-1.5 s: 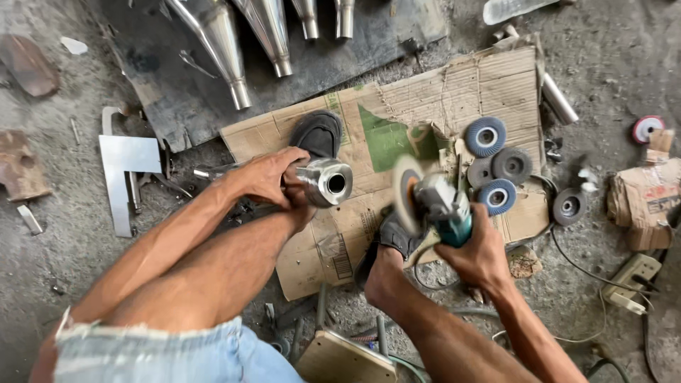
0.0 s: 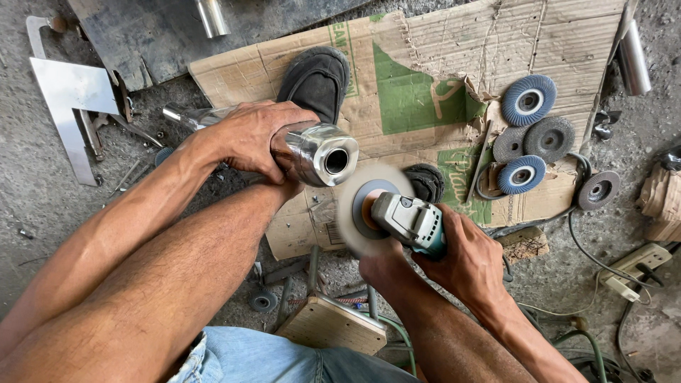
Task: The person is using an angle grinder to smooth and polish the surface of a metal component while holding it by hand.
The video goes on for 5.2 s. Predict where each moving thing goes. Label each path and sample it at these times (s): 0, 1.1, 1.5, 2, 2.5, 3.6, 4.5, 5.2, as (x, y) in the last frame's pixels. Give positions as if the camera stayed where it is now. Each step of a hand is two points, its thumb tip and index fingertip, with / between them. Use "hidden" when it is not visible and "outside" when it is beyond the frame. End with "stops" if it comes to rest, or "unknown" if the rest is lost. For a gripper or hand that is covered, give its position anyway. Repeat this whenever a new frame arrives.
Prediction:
shiny steel exhaust muffler: (285, 147) (293, 159) (296, 156) (297, 158) (296, 158) (298, 156) (300, 156) (295, 151)
teal angle grinder with polishing wheel: (409, 221) (425, 249) (413, 237) (414, 231) (417, 228) (419, 226) (413, 235) (429, 235)
left hand: (283, 181)/(320, 121) (271, 166)/(315, 160) (272, 162)/(308, 161) (270, 163)/(312, 161) (269, 165)/(314, 159) (270, 162)/(309, 162) (271, 161)/(308, 157) (268, 163)/(312, 157)
right hand: (416, 259)/(437, 204) (434, 292)/(451, 233) (430, 280)/(439, 219) (434, 275)/(445, 213) (434, 272)/(449, 208) (432, 269)/(447, 210) (420, 275)/(439, 220) (438, 282)/(462, 225)

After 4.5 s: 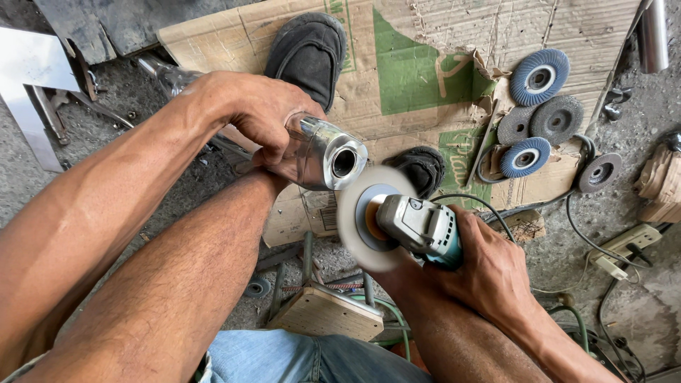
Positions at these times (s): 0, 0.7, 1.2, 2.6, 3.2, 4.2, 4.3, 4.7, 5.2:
shiny steel exhaust muffler: (294, 144) (289, 139) (294, 142) (295, 142) (276, 123) (282, 158) stops
teal angle grinder with polishing wheel: (417, 227) (433, 226) (425, 213) (429, 208) (457, 220) (423, 243) (421, 241) (425, 233) (425, 234)
left hand: (262, 151)/(302, 144) (258, 154)/(308, 144) (259, 153)/(301, 146) (261, 152)/(303, 148) (295, 195)/(300, 69) (259, 198)/(315, 146) (262, 198)/(316, 146) (261, 198)/(313, 146) (262, 197)/(310, 147)
right hand: (425, 270)/(444, 211) (443, 276)/(469, 216) (433, 257)/(457, 202) (441, 252)/(463, 195) (460, 275)/(486, 189) (433, 287)/(434, 211) (433, 286)/(434, 210) (435, 278)/(439, 202) (432, 281)/(438, 204)

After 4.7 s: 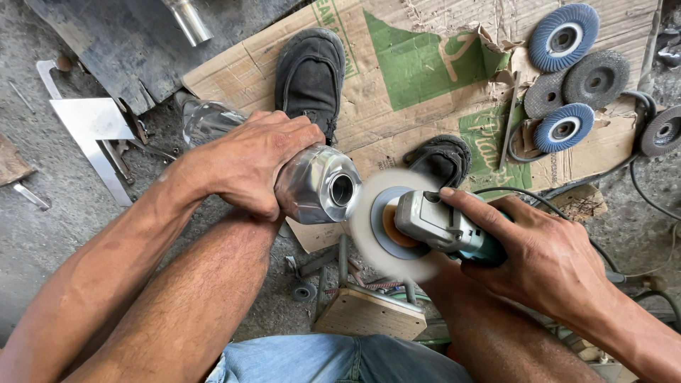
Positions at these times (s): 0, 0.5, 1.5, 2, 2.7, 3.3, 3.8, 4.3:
teal angle grinder with polishing wheel: (439, 226) (440, 226) (448, 242) (439, 232) (438, 235) (439, 226) (438, 239) (440, 215)
right hand: (455, 270)/(450, 192) (453, 274)/(450, 194) (471, 289)/(460, 207) (458, 276)/(452, 200) (463, 280)/(449, 202) (457, 270)/(452, 195) (459, 280)/(450, 206) (454, 258)/(453, 184)

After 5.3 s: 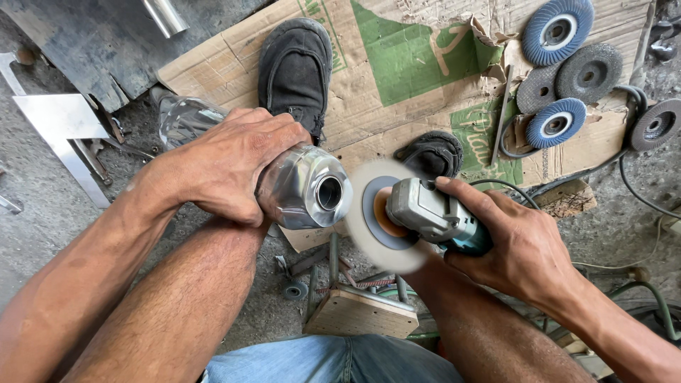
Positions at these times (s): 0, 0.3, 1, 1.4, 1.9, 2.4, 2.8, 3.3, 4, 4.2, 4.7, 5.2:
shiny steel exhaust muffler: (273, 174) (272, 174) (273, 174) (272, 173) (256, 176) (247, 195) (236, 211) stops
teal angle grinder with polishing wheel: (431, 214) (429, 210) (433, 213) (432, 210) (452, 224) (500, 192) (455, 254) (413, 272) (414, 260) stops
left hand: (258, 220)/(304, 157) (259, 219)/(304, 158) (258, 219)/(305, 156) (258, 218)/(305, 157) (236, 221)/(303, 157) (220, 250)/(299, 156) (199, 260)/(288, 185) (195, 261)/(281, 199) stops
right hand: (451, 261)/(446, 180) (453, 256)/(444, 175) (457, 262)/(447, 179) (454, 256)/(445, 174) (471, 270)/(466, 192) (501, 254)/(526, 158) (484, 302)/(478, 218) (445, 315)/(424, 239) (435, 303)/(424, 229) (437, 302)/(423, 229) (430, 306)/(418, 227) (431, 307)/(423, 231)

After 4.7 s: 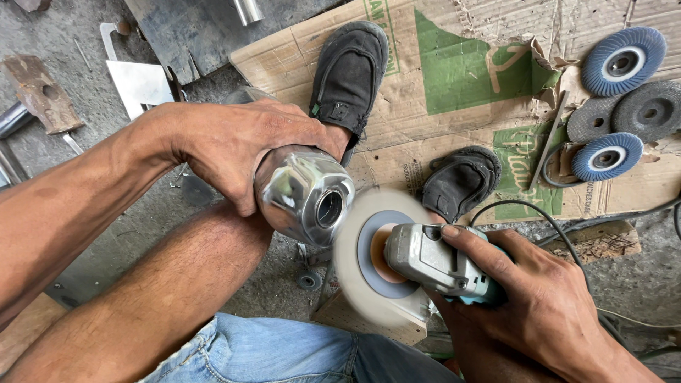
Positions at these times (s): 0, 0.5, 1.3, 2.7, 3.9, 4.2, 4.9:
teal angle grinder with polishing wheel: (438, 262) (438, 262) (434, 274) (436, 247) stops
left hand: (241, 215)/(326, 168) (243, 216)/(325, 172) (253, 218)/(336, 155) (254, 217)/(332, 158) stops
right hand: (445, 308)/(447, 227) (446, 309)/(452, 232) (462, 314)/(449, 242) (444, 291)/(454, 217) (442, 300)/(451, 222) (440, 287)/(455, 214) (440, 296)/(454, 216)

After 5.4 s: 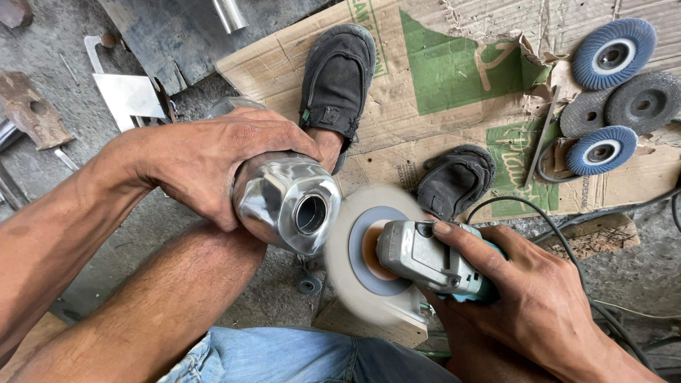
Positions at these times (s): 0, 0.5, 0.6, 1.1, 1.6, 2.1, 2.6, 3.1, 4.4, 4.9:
teal angle grinder with polishing wheel: (429, 259) (429, 243) (429, 242) (429, 254) (428, 243) (436, 260) (428, 235) (434, 247) (437, 252) (433, 226)
right hand: (437, 304)/(442, 227) (429, 287)/(447, 211) (426, 288)/(447, 209) (436, 302)/(445, 220) (425, 285)/(445, 210) (452, 308)/(456, 228) (426, 281)/(444, 201) (441, 297)/(450, 215) (453, 299)/(454, 220) (449, 274)/(450, 193)

